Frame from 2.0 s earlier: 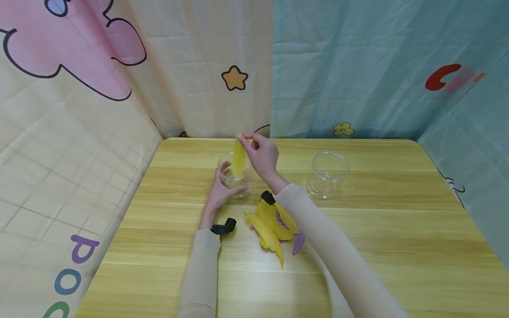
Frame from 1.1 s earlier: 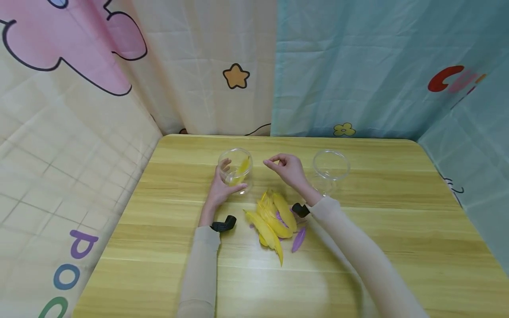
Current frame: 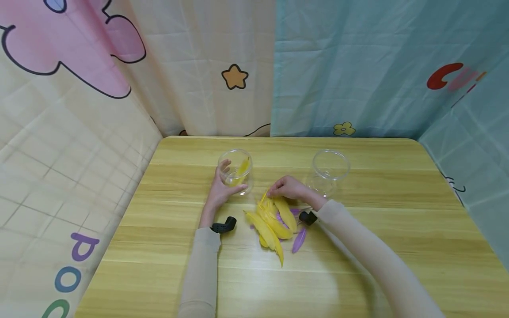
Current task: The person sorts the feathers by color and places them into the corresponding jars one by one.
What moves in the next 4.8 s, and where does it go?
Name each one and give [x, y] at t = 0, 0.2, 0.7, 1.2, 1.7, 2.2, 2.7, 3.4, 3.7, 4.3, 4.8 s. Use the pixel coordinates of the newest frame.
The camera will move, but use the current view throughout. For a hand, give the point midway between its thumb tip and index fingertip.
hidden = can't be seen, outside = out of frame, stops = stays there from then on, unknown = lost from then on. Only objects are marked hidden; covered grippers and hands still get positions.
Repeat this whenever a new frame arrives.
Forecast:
yellow feather: [271, 210] [271, 207] [273, 203] [281, 196] [271, 166] [241, 152] [238, 167] [239, 175] stops
right hand: [268, 196] [269, 192] [271, 186] [281, 177] [276, 147] [252, 134] [245, 154] [258, 172] [258, 189] [255, 196] [257, 192]

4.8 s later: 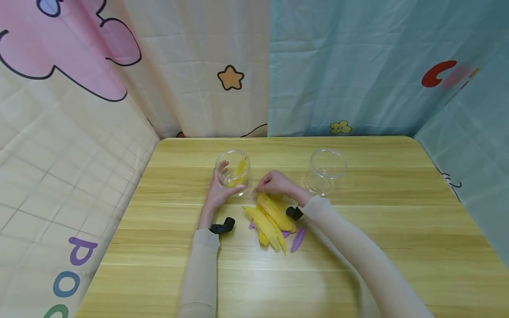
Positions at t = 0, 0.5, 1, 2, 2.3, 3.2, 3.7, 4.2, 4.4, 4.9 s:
yellow feather: [275, 212] [277, 207] [281, 205] [256, 172] [246, 155] [240, 165] stops
right hand: [255, 192] [259, 182] [262, 184] [254, 143] [254, 125] [244, 147] [254, 173] [257, 202] [258, 205] [259, 197]

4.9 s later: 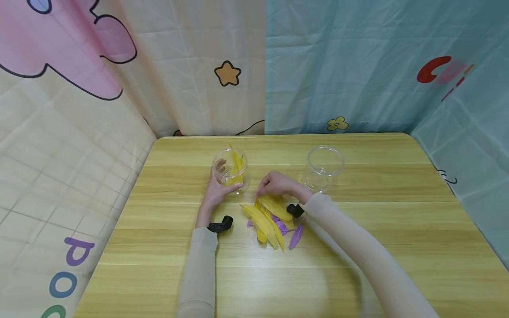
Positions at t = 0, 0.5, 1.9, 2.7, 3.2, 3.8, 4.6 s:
yellow feather: [274, 208] [262, 189] [236, 166] [236, 166] [236, 166] hidden hidden
yellow feather: hidden [263, 226] [263, 226] [263, 226] [264, 223] [273, 195] [237, 155]
right hand: [256, 196] [249, 168] [246, 149] [266, 194] [268, 196] [275, 171] [253, 135]

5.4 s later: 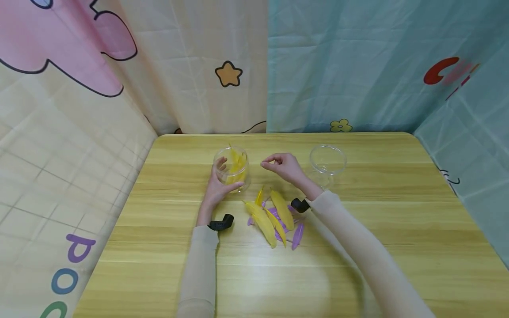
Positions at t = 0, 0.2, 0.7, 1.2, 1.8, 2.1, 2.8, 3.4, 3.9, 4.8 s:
yellow feather: [282, 209] [282, 209] [282, 209] [282, 212] [275, 204] [266, 186] [240, 153] [235, 165] [235, 165] hidden
right hand: [260, 165] [266, 179] [275, 191] [273, 194] [274, 181] [265, 165] [254, 136] [249, 151] [257, 181] [266, 211]

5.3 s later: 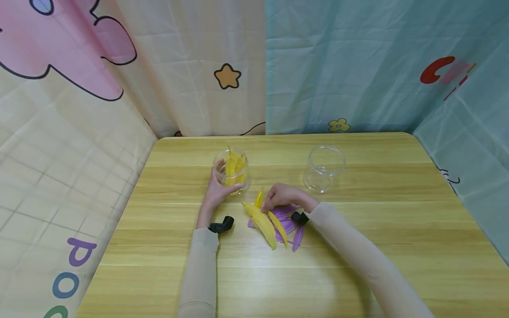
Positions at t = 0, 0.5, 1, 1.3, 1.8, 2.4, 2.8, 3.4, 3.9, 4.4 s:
narrow yellow feather: [279, 226] [273, 208] [248, 174] [243, 157] [242, 156] [239, 167] hidden hidden hidden hidden
yellow feather: [263, 224] [263, 224] [263, 224] [263, 224] [263, 224] [263, 224] [263, 224] [264, 224] [265, 219] [266, 207]
right hand: [265, 212] [264, 189] [253, 152] [250, 138] [246, 140] [250, 164] [247, 192] [247, 208] [247, 209] [253, 193]

